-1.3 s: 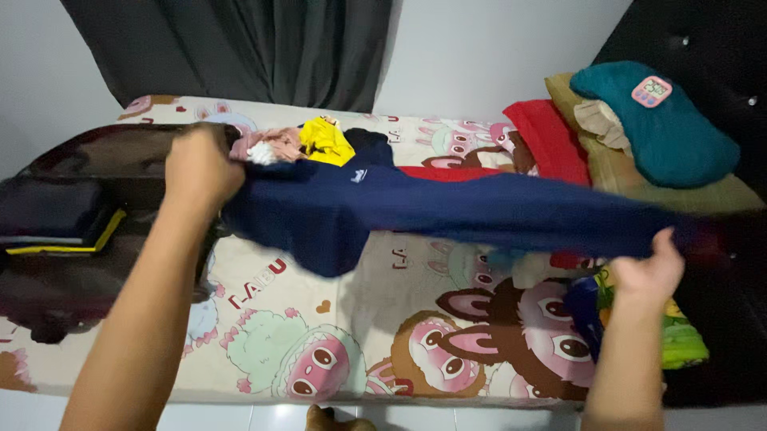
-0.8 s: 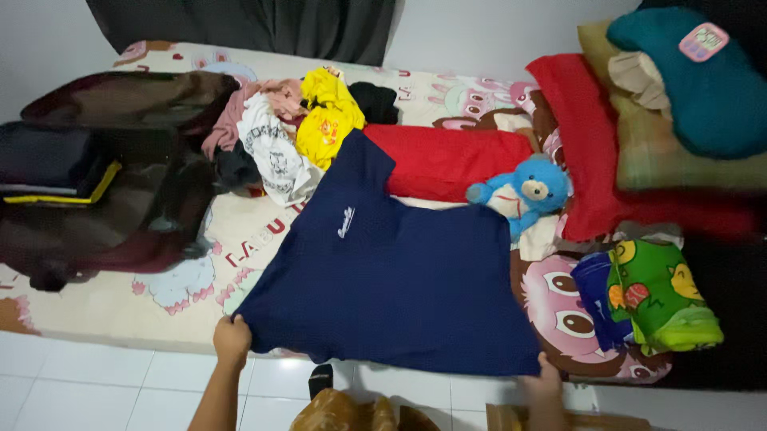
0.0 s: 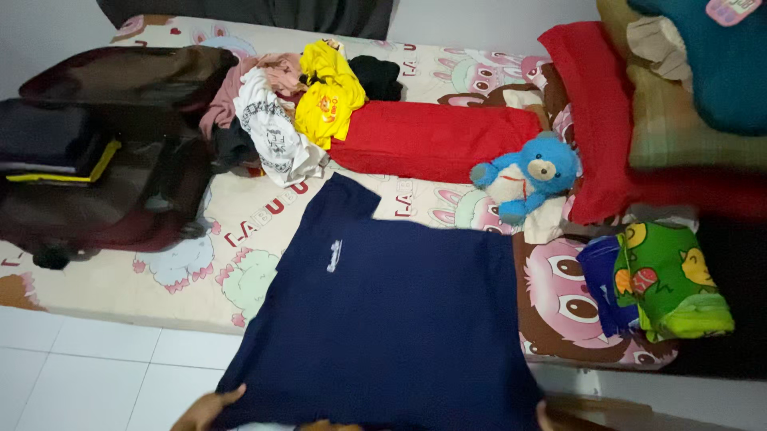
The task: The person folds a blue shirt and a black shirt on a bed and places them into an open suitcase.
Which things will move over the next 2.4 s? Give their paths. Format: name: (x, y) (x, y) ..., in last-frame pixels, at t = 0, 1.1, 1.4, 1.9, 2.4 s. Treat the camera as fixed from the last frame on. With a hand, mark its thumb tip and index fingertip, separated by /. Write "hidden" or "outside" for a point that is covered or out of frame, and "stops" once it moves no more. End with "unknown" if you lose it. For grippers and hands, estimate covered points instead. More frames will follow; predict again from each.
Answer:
navy blue T-shirt: (389, 321) (399, 86) (383, 187) (377, 285) (378, 301)
left hand: (252, 381)/(245, 386) outside (182, 191)/(192, 185) (242, 345)/(247, 347) (216, 372)/(222, 378)
right hand: (532, 369)/(524, 362) (701, 148)/(696, 130) (575, 247)/(571, 234) (498, 352)/(504, 331) (526, 374)/(528, 356)

